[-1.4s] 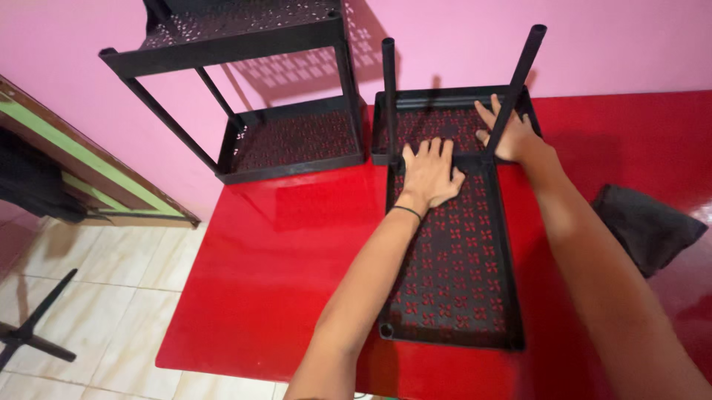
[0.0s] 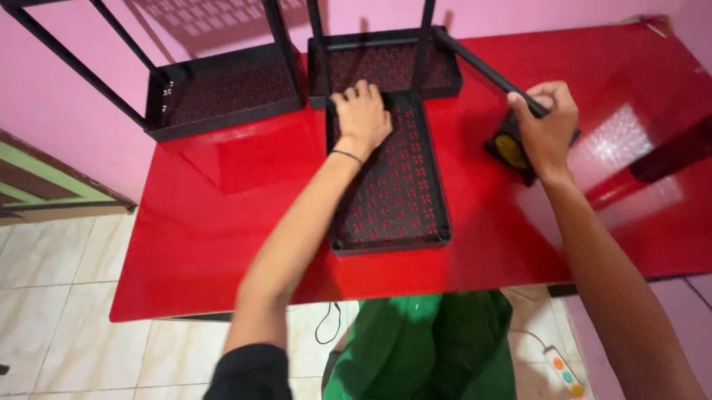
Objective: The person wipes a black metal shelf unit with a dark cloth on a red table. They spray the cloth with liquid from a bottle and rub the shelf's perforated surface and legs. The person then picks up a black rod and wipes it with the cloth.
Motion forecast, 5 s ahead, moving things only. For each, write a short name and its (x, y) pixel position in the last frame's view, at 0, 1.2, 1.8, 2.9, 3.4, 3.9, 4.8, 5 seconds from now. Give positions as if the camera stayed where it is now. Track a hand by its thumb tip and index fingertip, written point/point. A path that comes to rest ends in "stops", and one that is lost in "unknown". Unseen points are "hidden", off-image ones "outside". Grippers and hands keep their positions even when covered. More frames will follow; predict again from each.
black rod: (492, 74) (416, 196) (410, 197) stops
dark gray and yellow cloth: (518, 144) (518, 144) (558, 139) (580, 136) (587, 141) (588, 134) (570, 138) (570, 135)
left hand: (384, 113)/(368, 93) (403, 215)/(395, 190) (530, 141)/(513, 113) (553, 99)/(546, 102) (568, 105)/(549, 124) (565, 117)/(577, 88) (558, 101)/(555, 97) (559, 96)/(558, 83)
right hand: (514, 95)/(530, 97) (538, 141)/(544, 139) (575, 130)/(585, 124) (622, 123)/(588, 110) (629, 126)/(595, 112) (610, 129)/(587, 112) (591, 131)/(574, 117) (591, 130)/(574, 116)

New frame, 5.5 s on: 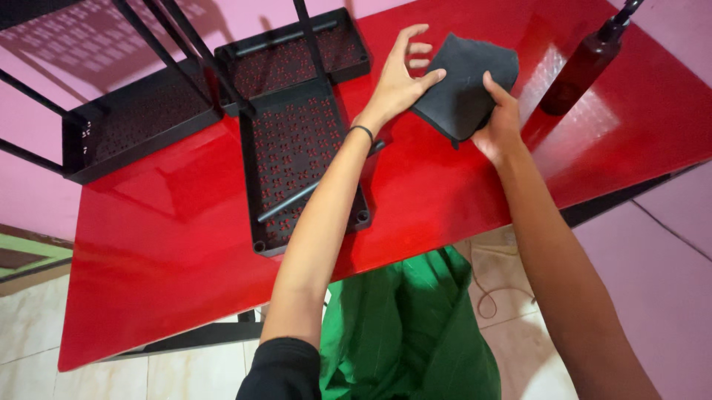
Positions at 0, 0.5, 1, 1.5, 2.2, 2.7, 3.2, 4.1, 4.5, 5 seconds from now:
black rod: (316, 184) (316, 184) (316, 184) (316, 184) (316, 184) (316, 184) (316, 184) (316, 184) (328, 174) (292, 167)
dark gray and yellow cloth: (465, 87) (549, 126) (656, 95) (657, 86) (649, 89) (652, 89) (646, 89) (628, 99) (554, 142) (381, 91)
dark brown spray bottle: (583, 69) (583, 69) (612, 50) (554, 128) (534, 121) (538, 121) (558, 88) (541, 71) stops
left hand: (442, 76)/(425, 28) (542, 73)/(528, 24) (637, 69)/(631, 10) (605, 114)/(619, 93) (595, 104)/(589, 94) (609, 106)/(605, 83) (631, 72)/(617, 21) (498, 90)/(473, 65) (345, 188)/(327, 167) (299, 148)/(309, 146)
right hand: (489, 75)/(467, 70) (583, 113)/(562, 103) (691, 94)/(664, 74) (688, 80)/(662, 59) (683, 84)/(656, 64) (684, 84)/(656, 67) (682, 84)/(654, 65) (650, 88)/(641, 77) (581, 131)/(568, 115) (363, 91)/(386, 80)

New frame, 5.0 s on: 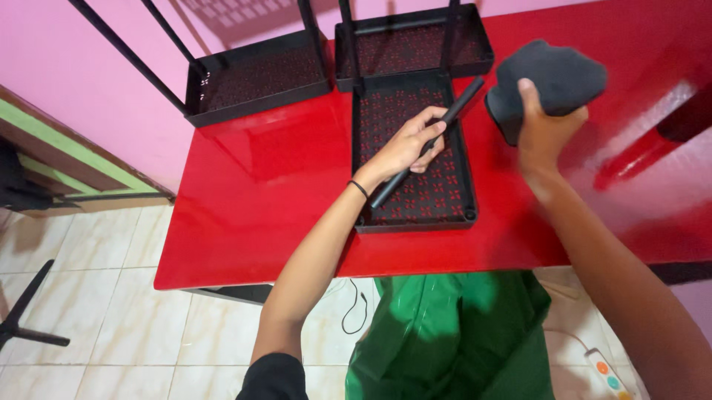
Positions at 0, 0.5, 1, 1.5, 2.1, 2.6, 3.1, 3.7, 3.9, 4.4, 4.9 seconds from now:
black rod: (428, 142) (418, 157) (416, 150) (417, 149) (418, 139) (419, 145) (422, 137) (420, 137) (421, 134) (424, 144) (426, 127)
dark gray and yellow cloth: (545, 84) (467, 90) (455, 102) (471, 90) (499, 81) (451, 89) (471, 81) (463, 85) (464, 81) (452, 108) (463, 89)
left hand: (443, 125)/(452, 125) (437, 117)/(447, 131) (441, 121)/(442, 132) (439, 124)/(446, 132) (437, 122)/(441, 118) (431, 112)/(444, 112) (438, 120)/(448, 120) (439, 122)/(449, 116) (441, 123)/(443, 114) (438, 123)/(433, 121) (440, 126)/(443, 119)
right hand: (525, 80)/(553, 74) (479, 88)/(477, 69) (455, 127)/(445, 102) (470, 92)/(470, 76) (513, 61)/(507, 61) (454, 110)/(447, 85) (472, 96)/(468, 72) (458, 107)/(454, 84) (465, 99)/(460, 76) (454, 127)/(443, 103) (454, 112)/(456, 82)

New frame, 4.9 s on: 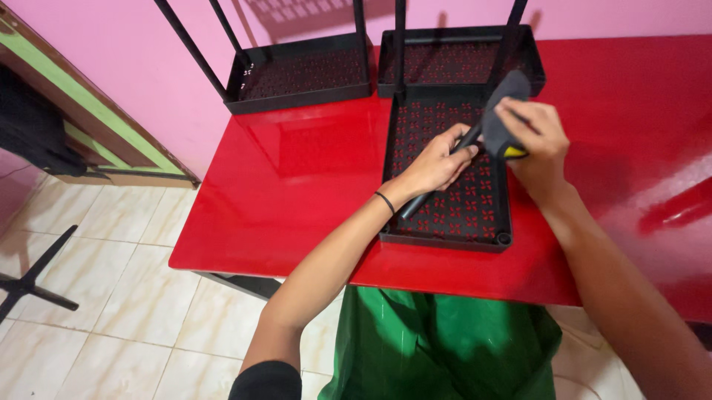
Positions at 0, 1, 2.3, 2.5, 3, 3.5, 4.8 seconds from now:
dark gray and yellow cloth: (506, 116) (491, 132) (509, 106) (494, 124) (497, 128) (514, 113) (511, 114)
left hand: (475, 149)/(480, 142) (474, 148)/(466, 148) (470, 152)/(457, 146) (472, 151)/(459, 145) (469, 138)/(473, 152) stops
right hand: (493, 137)/(500, 108) (493, 154)/(483, 125) (507, 132)/(508, 97) (491, 145)/(489, 117) (497, 144)/(487, 119) (511, 126)/(510, 103) (512, 131)/(509, 106)

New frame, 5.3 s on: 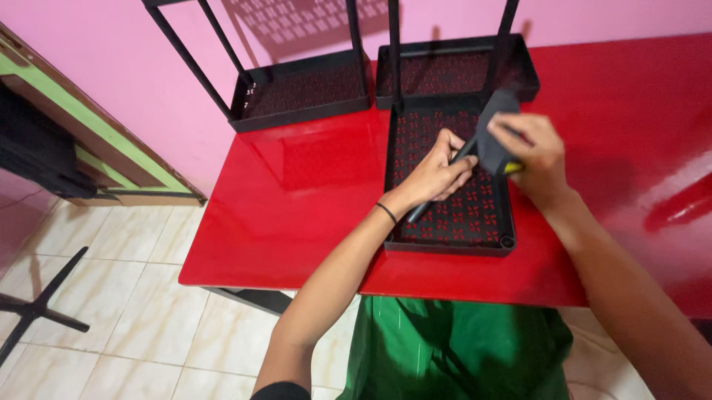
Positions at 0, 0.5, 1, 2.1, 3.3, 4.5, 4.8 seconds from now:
dark gray and yellow cloth: (498, 132) (503, 131) (518, 115) (515, 116) (500, 130) (506, 126) (501, 121)
left hand: (476, 159)/(463, 150) (474, 152)/(471, 150) (469, 150)/(467, 152) (466, 147)/(461, 156) (458, 150)/(468, 159) (460, 155)/(465, 170) (459, 153)/(464, 168)
right hand: (499, 152)/(490, 127) (502, 148)/(493, 123) (514, 132)/(514, 104) (519, 126)/(517, 102) (497, 146)/(491, 124) (513, 139)/(501, 107) (505, 138)/(494, 109)

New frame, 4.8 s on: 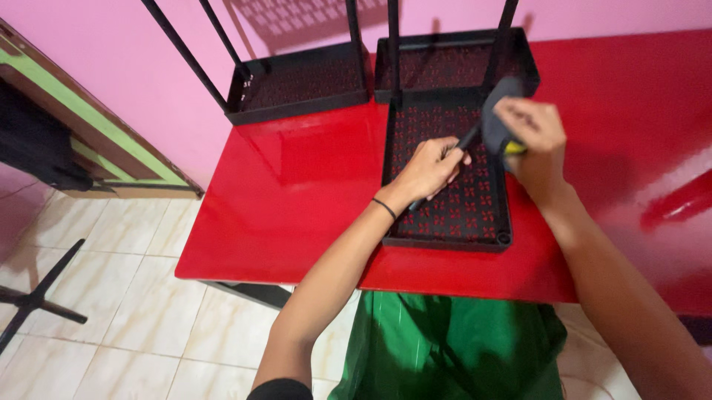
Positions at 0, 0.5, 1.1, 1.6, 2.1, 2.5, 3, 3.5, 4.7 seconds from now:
dark gray and yellow cloth: (504, 121) (486, 134) (492, 131) (490, 135) (505, 124) (492, 136) (505, 122) (488, 134) (491, 128)
left hand: (461, 152)/(465, 168) (464, 154)/(458, 159) (465, 158)/(458, 155) (467, 156)/(461, 145) (463, 161)/(458, 153) (461, 158)/(460, 157) (462, 158)/(459, 149) (459, 156)/(459, 144) (455, 150)/(457, 141)
right hand: (507, 139)/(498, 109) (493, 149)/(478, 124) (492, 155)/(482, 125) (491, 154)/(479, 124) (501, 136)/(501, 111) (493, 155)/(482, 125) (502, 135)/(500, 107) (489, 154)/(482, 127) (493, 148)/(486, 121)

